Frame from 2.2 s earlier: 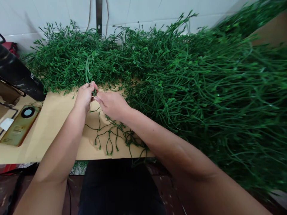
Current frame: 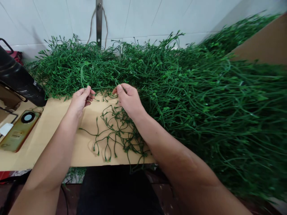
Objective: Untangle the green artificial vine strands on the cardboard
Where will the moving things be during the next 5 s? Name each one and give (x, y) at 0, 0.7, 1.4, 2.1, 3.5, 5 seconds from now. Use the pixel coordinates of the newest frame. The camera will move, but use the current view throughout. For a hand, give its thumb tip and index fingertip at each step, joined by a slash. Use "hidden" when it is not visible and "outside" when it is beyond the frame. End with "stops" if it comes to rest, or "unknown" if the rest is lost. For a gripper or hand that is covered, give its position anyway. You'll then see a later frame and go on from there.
green artificial vine strand: (87, 91) (101, 101) (108, 120) (66, 104) (85, 109) (76, 115)
branching green artificial vine sprigs: (110, 133) (110, 133) (110, 133) (111, 128) (109, 139) (109, 139)
left hand: (91, 84)/(92, 94) (108, 100)/(107, 108) (111, 128)/(110, 126) (58, 87)/(66, 87) (88, 100)/(93, 101) (81, 96)/(76, 88)

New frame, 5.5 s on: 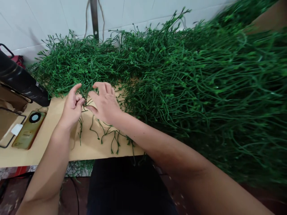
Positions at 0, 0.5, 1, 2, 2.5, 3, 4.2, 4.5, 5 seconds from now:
green artificial vine strand: (83, 107) (82, 106) (82, 108) (78, 104) (79, 109) (82, 104) (82, 109) (83, 107) (87, 103)
left hand: (87, 98)/(82, 86) (86, 97)/(79, 93) (83, 95)/(79, 99) (80, 95)/(77, 96) (84, 95)/(80, 98) (82, 93)/(77, 98) (85, 93)/(83, 99) (84, 91)/(83, 98) (90, 98)/(88, 104)
right hand: (88, 107)/(89, 99) (88, 103)/(88, 106) (87, 107)/(87, 110) (99, 99)/(98, 97) unknown

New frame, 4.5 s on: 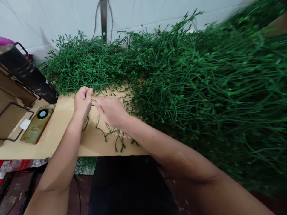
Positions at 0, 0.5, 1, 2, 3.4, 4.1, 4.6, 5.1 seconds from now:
green artificial vine strand: (91, 105) (94, 101) (93, 102) (93, 100) (100, 101) (94, 101) stops
left hand: (91, 89)/(91, 95) (98, 96)/(95, 102) (94, 93)/(92, 98) (96, 93)/(88, 103) (103, 97)/(95, 106) (95, 89)/(90, 99) (97, 91)/(91, 101) (98, 91)/(93, 101)
right hand: (93, 102)/(95, 107) (104, 93)/(105, 100) (97, 104)/(100, 110) (105, 98)/(107, 106) (100, 97)/(105, 102) (100, 93)/(105, 95) (98, 99)/(99, 97) (98, 103)/(98, 99)

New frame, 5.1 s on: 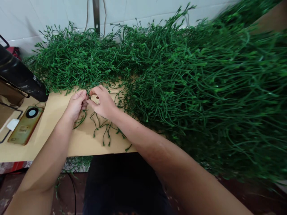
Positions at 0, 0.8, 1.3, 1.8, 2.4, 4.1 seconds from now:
left hand: (89, 89)/(85, 99) (90, 90)/(85, 100) (91, 92)/(85, 101) (91, 93)/(85, 101) (81, 84)/(77, 99) (80, 84)/(77, 104)
right hand: (90, 101)/(90, 97) (92, 99)/(92, 94) (92, 100)/(91, 99) (86, 98)/(95, 102) (90, 83)/(99, 93) unknown

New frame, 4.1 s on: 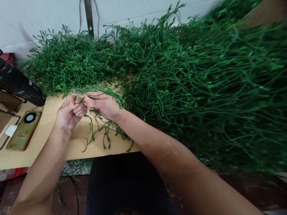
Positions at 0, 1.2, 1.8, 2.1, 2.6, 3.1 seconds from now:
left hand: (75, 88)/(74, 108) (82, 97)/(81, 105) (86, 95)/(84, 99) (83, 91)/(80, 96) (83, 96)/(83, 101) (80, 97)/(81, 101)

